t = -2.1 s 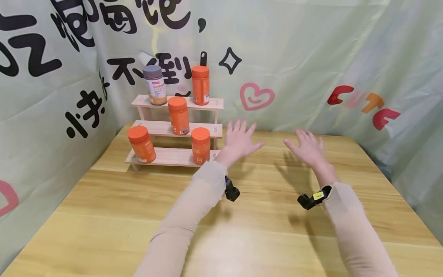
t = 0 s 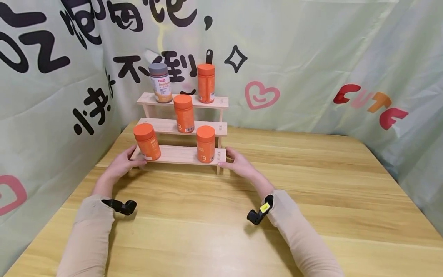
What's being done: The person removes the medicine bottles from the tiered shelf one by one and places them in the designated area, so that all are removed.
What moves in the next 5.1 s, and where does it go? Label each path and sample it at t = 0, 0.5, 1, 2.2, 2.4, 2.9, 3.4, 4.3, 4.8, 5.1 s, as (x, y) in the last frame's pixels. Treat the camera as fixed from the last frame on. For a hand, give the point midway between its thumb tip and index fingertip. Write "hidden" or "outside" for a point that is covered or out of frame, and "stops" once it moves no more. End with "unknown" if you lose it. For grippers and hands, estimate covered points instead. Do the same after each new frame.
three-tier wooden shelf: (181, 128) (182, 127) (187, 129) (221, 133) (225, 134) (231, 135) stops
tall orange bottle: (206, 84) (206, 84) (212, 85) (248, 89) (253, 90) (259, 90) stops
gray-capped bottle with white label: (161, 83) (161, 83) (166, 84) (202, 88) (207, 88) (214, 89) stops
tall orange bottle: (184, 114) (184, 114) (190, 116) (227, 120) (232, 121) (238, 122) stops
short orange bottle: (206, 144) (206, 144) (212, 146) (249, 153) (254, 153) (260, 155) stops
short orange bottle: (147, 142) (147, 142) (153, 144) (189, 149) (194, 149) (200, 150) stops
left hand: (147, 152) (147, 151) (151, 153) (180, 157) (184, 157) (189, 157) stops
right hand: (226, 155) (225, 156) (231, 157) (265, 164) (270, 165) (276, 166) (289, 156) (290, 99) (272, 83) (265, 85)

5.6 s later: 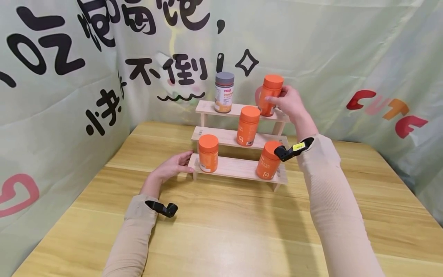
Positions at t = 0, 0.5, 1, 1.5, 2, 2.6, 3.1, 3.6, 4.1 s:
tall orange bottle: (270, 95) (284, 96) (310, 100) (325, 121) (321, 141) (314, 150) (311, 152) stops
right hand: (275, 93) (289, 92) (314, 97) (329, 118) (327, 140) (320, 149) (319, 150) (329, 147) (343, 132)

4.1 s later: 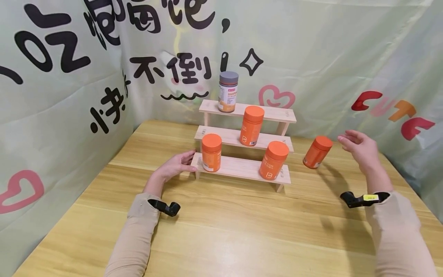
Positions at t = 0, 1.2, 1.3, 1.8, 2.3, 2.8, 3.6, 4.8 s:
gray-capped bottle with white label: (228, 92) (228, 92) (228, 92) (228, 92) (228, 92) (228, 92) (228, 92) (239, 90)
right hand: (348, 133) (309, 93) (304, 92) (279, 84) (261, 79) (241, 78) (231, 81) (246, 79)

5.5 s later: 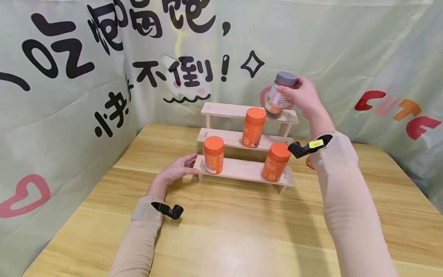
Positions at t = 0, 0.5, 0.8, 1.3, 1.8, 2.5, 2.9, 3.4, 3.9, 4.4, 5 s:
gray-capped bottle with white label: (280, 93) (312, 100) (330, 107) (360, 125) (358, 144) (350, 157) stops
right hand: (287, 83) (319, 91) (339, 98) (370, 117) (371, 138) (362, 152) (361, 154) (375, 147) (366, 133) (331, 125) (295, 115)

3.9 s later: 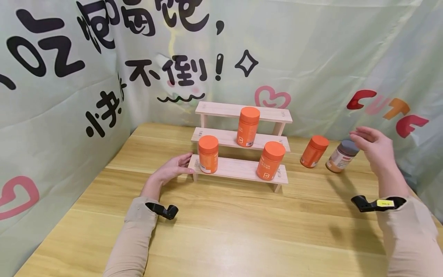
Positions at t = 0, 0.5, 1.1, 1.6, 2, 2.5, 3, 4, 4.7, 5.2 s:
tall orange bottle: (248, 127) (248, 127) (248, 127) (248, 127) (248, 127) (251, 128) (268, 127) (337, 143) (341, 165) (336, 168)
right hand: (357, 131) (323, 124) (289, 114) (264, 113) (252, 115) (254, 117) (272, 116) (348, 132) (351, 158) (345, 160)

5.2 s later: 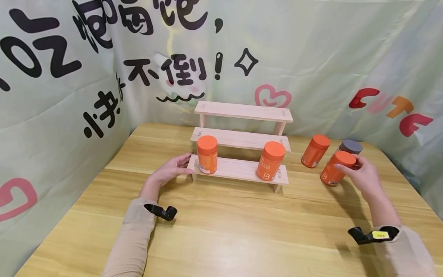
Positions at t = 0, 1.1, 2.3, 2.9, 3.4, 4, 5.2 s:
short orange bottle: (271, 161) (271, 161) (271, 161) (270, 161) (271, 162) (288, 158) (324, 173)
right hand: (347, 160) (362, 151) (293, 149) (279, 150) (276, 152) (297, 148) (335, 164)

